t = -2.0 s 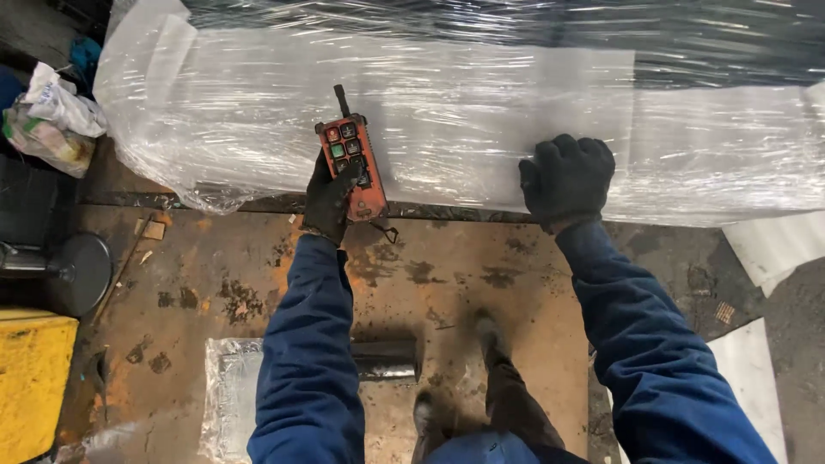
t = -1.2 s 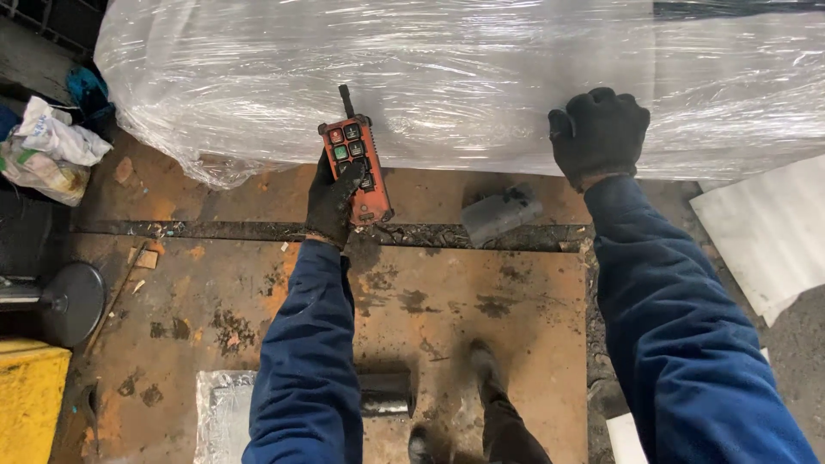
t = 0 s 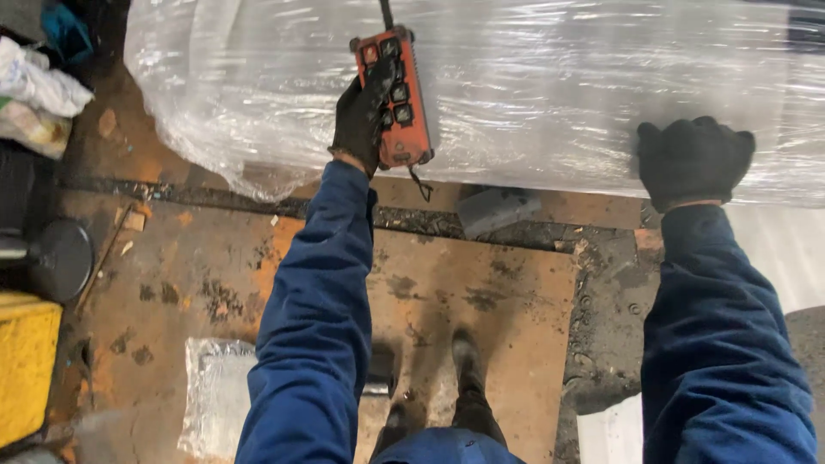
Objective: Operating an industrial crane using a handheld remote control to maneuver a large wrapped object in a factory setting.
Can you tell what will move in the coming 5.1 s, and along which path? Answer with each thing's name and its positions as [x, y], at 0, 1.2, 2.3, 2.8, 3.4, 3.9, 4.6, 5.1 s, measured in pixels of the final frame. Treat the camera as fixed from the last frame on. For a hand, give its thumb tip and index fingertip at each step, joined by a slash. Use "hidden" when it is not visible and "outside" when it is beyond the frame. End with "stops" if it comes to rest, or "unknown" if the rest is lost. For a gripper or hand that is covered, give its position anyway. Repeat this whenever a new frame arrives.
orange crane remote control: [393, 99] [379, 108] hidden hidden [470, 142] [480, 177] [394, 131] [453, 135]
large plastic-wrapped load: [490, 90] [468, 79] hidden hidden hidden hidden [490, 50] [481, 49]
left hand: [381, 79]/[388, 64] [370, 89]/[380, 79] [376, 181]/[386, 173] [416, 160]/[431, 152] [458, 131]/[455, 123] [481, 172]/[480, 157] [397, 124]/[377, 100] [460, 132]/[450, 106]
right hand: [650, 130]/[670, 160] [660, 129]/[670, 138] [634, 190]/[645, 186] unknown

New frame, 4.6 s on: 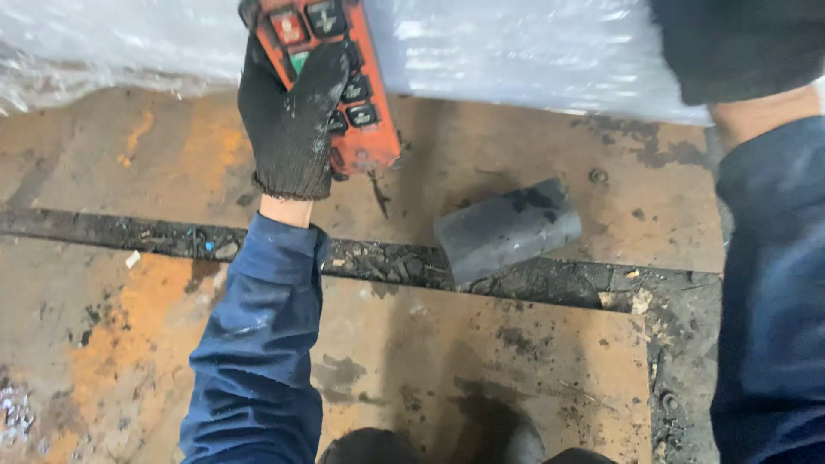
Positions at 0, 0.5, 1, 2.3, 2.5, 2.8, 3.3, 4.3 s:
orange crane remote control: [330, 77] [436, 90] [450, 82] [445, 116] [434, 124] [435, 131] [477, 249] [332, 363]
large plastic-wrapped load: [477, 45] outside outside hidden hidden [408, 4] [418, 50] outside
left hand: [336, 60]/[297, 11] [450, 79]/[431, 38] [470, 62]/[453, 34] [457, 101]/[443, 74] [449, 108]/[431, 79] [447, 118]/[432, 81] [487, 247]/[492, 204] [337, 308]/[363, 302]
right hand: [691, 49]/[716, 1] outside outside unknown

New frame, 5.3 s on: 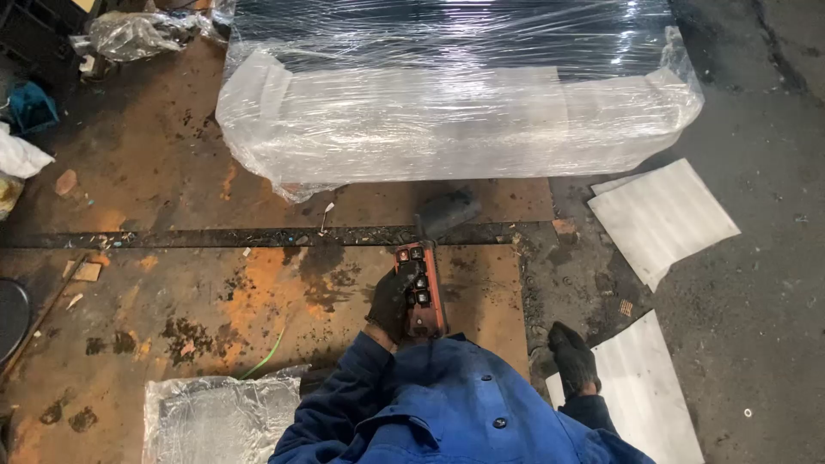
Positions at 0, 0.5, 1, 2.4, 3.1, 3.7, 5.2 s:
orange crane remote control: [420, 289] [413, 288] [405, 294] [405, 292] [423, 294] [446, 283] [448, 287]
left hand: [408, 269]/[420, 262] [397, 271]/[407, 263] [389, 281]/[398, 272] [389, 282]/[396, 271] [412, 275]/[420, 267] [438, 266]/[440, 255] [445, 273]/[452, 260]
right hand: [554, 334]/[554, 325] [535, 319]/[532, 306] [529, 323]/[527, 311] [515, 305]/[510, 293] [497, 305]/[489, 296] [454, 318]/[469, 264] [464, 311]/[471, 274]

